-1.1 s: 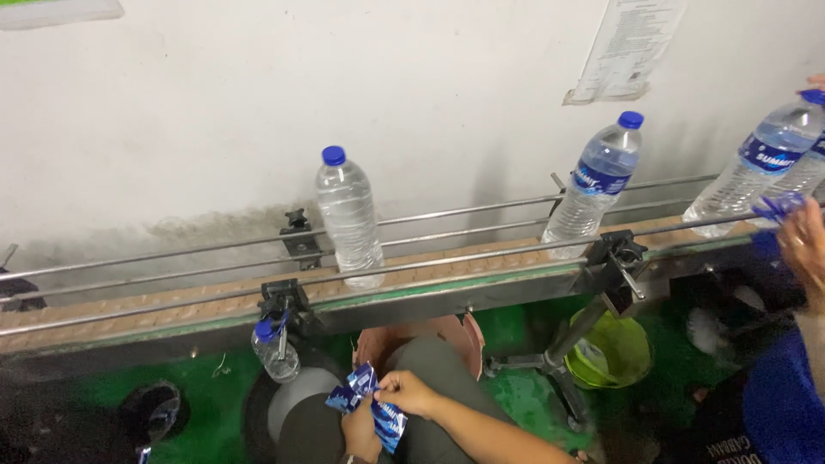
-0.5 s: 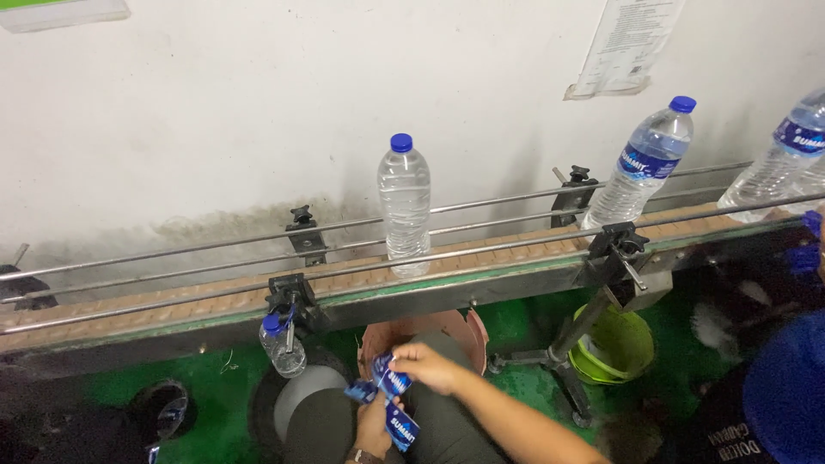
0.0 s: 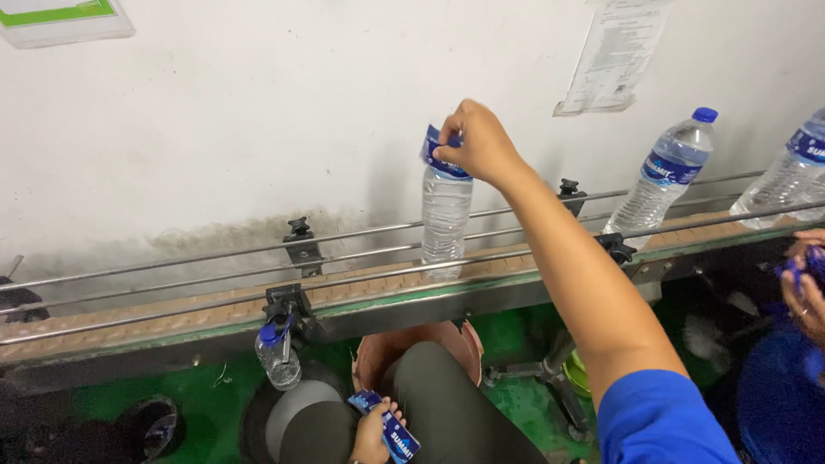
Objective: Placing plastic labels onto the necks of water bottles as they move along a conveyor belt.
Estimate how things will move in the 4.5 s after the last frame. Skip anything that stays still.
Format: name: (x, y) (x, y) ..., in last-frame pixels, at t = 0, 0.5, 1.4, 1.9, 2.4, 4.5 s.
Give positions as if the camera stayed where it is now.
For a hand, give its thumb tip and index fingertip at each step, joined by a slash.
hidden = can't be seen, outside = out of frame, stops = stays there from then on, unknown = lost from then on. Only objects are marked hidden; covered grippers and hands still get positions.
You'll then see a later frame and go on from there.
blue plastic sleeve label: (442, 152) (494, 159) (578, 182) (639, 167) stops
stack of blue plastic labels: (387, 427) (386, 426) (376, 411) (378, 418) (380, 426) (375, 410)
right hand: (435, 155)/(442, 146) (472, 180)/(526, 119) (544, 192)/(615, 152) (451, 330)/(464, 306) (376, 394)/(377, 386) (379, 403)/(374, 400)

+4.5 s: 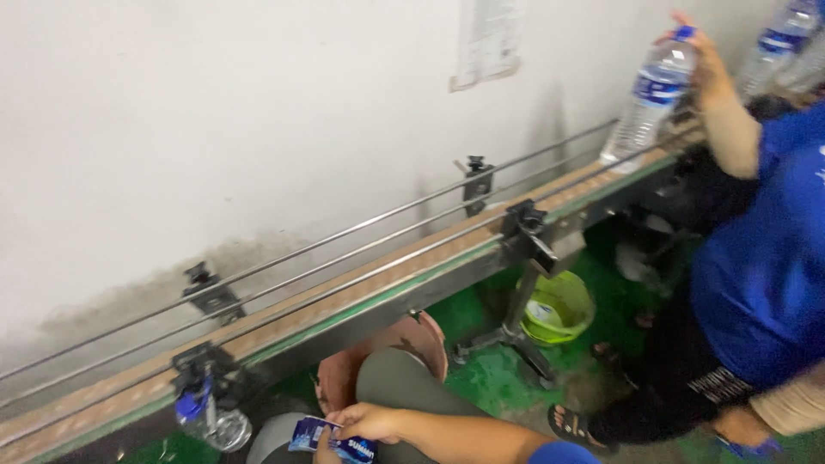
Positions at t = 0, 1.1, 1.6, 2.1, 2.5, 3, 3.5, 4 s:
right hand: (333, 434)/(327, 433) (334, 416)/(330, 432) (331, 418)/(325, 422) (332, 415)/(332, 434) (347, 423)/(338, 421) (332, 437)/(328, 429) (332, 436)/(328, 428) (334, 427)/(332, 423)

